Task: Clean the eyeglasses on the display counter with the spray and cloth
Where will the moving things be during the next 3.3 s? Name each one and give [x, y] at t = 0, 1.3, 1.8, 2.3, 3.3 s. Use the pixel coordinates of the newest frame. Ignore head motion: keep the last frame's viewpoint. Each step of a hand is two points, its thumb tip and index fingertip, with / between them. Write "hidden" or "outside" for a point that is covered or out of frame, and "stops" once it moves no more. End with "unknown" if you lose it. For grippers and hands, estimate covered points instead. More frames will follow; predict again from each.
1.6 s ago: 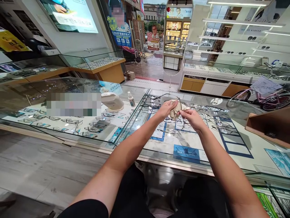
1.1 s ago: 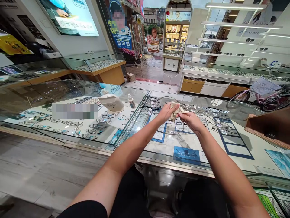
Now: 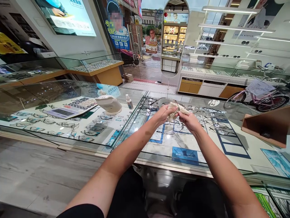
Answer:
clear-framed eyeglasses: [177, 113] [177, 113] [178, 113] [180, 110] [204, 98]
beige cleaning cloth: [175, 110] [173, 109] [174, 109] [174, 109] [184, 138]
left hand: [179, 108]/[179, 108] [181, 108]/[177, 110] [181, 111]/[178, 110] [173, 97]/[171, 104] [191, 124]/[190, 125]
right hand: [178, 112]/[177, 114] [178, 113]/[176, 118] [180, 113]/[179, 117] [186, 109]/[184, 113] [205, 97]/[203, 98]

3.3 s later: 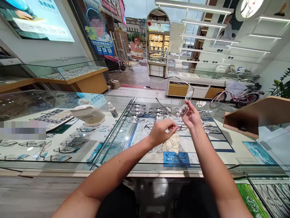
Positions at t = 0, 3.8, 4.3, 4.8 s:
clear-framed eyeglasses: [187, 101] [176, 80] [176, 80] [169, 69]
left hand: [177, 128]/[175, 128] [153, 74]/[151, 73] [153, 75]/[151, 73] [142, 66]/[140, 64]

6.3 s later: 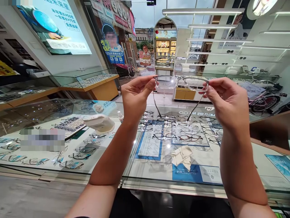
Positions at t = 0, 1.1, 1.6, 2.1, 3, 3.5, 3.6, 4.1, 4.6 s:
clear-framed eyeglasses: [181, 82] [180, 85] [180, 85] [180, 87] [179, 90] stops
left hand: [158, 80]/[155, 77] [159, 83]/[158, 78] [159, 83]/[158, 78] [160, 84]/[159, 79] [163, 86]/[161, 84] stops
right hand: [204, 88]/[205, 87] [203, 88]/[202, 88] [204, 88]/[202, 88] [204, 84]/[202, 82] [198, 86]/[197, 89] [197, 86]/[197, 91] [197, 86]/[197, 91] [198, 87]/[197, 89] [199, 89]/[198, 85]

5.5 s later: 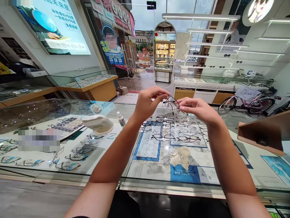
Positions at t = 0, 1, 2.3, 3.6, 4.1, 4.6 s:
clear-framed eyeglasses: [172, 104] [174, 91] [142, 132] [142, 122] [174, 116] [173, 121]
left hand: [168, 95]/[170, 96] [180, 98]/[176, 102] [137, 135]/[139, 135] [138, 127]/[140, 127] [174, 119]/[171, 119] [173, 124]/[172, 124]
right hand: [179, 109]/[179, 111] [177, 101]/[173, 97] [193, 115]/[188, 125] [197, 113]/[188, 129] [186, 116]/[184, 129] [173, 125]/[176, 127]

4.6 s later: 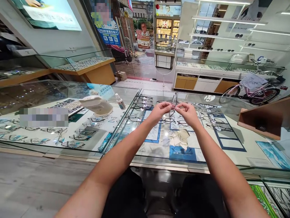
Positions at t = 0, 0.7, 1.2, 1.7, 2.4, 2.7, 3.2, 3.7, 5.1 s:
clear-framed eyeglasses: [174, 104] [172, 102] [174, 101] [175, 102] [159, 97] [169, 98] [174, 102] [181, 99] [183, 98]
small spray bottle: [120, 102] [120, 102] [120, 102] [120, 102] [120, 102] [120, 102] [120, 102] [120, 102] [160, 96]
left hand: [173, 106]/[172, 107] [170, 103]/[167, 105] [172, 104]/[169, 106] [174, 106]/[171, 107] [162, 96]/[159, 98] [169, 102]/[167, 103] [170, 103]/[170, 104] [120, 93]/[112, 95] [166, 98]/[163, 95]
right hand: [173, 107]/[176, 110] [185, 102]/[186, 105] [180, 103]/[181, 104] [179, 105]/[180, 101] [179, 106]/[183, 106] [172, 108]/[175, 100] [171, 108]/[171, 105] [178, 105]/[175, 104] [184, 100]/[178, 101]

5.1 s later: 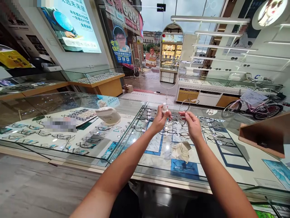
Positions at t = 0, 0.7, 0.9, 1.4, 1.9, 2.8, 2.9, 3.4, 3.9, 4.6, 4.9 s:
clear-framed eyeglasses: [184, 111] [177, 113] [176, 113] [173, 116] [183, 111] [185, 112] [185, 112] [185, 111] [186, 111] [193, 108] [193, 109]
small spray bottle: [165, 110] [163, 115] [167, 116] [167, 118] [170, 120] [127, 108] [127, 109] [126, 112] [129, 113] [135, 115] [135, 115]
left hand: [170, 112]/[167, 109] [162, 105]/[168, 117] [169, 110]/[170, 120] [169, 111]/[169, 120] [173, 115]/[171, 124] [130, 108]/[128, 107] [131, 110]/[129, 108] [131, 113]/[129, 111] [133, 107]/[118, 101] [189, 156]/[187, 145] [189, 153]/[187, 148]
right hand: [185, 114]/[180, 114] [179, 117]/[174, 119] [177, 118]/[172, 121] [175, 120]/[171, 123] [184, 114]/[180, 115] [187, 113]/[183, 114] [186, 113]/[183, 114] [186, 113]/[183, 114] [188, 112]/[184, 113] [194, 109]/[190, 110] [193, 109]/[189, 110]

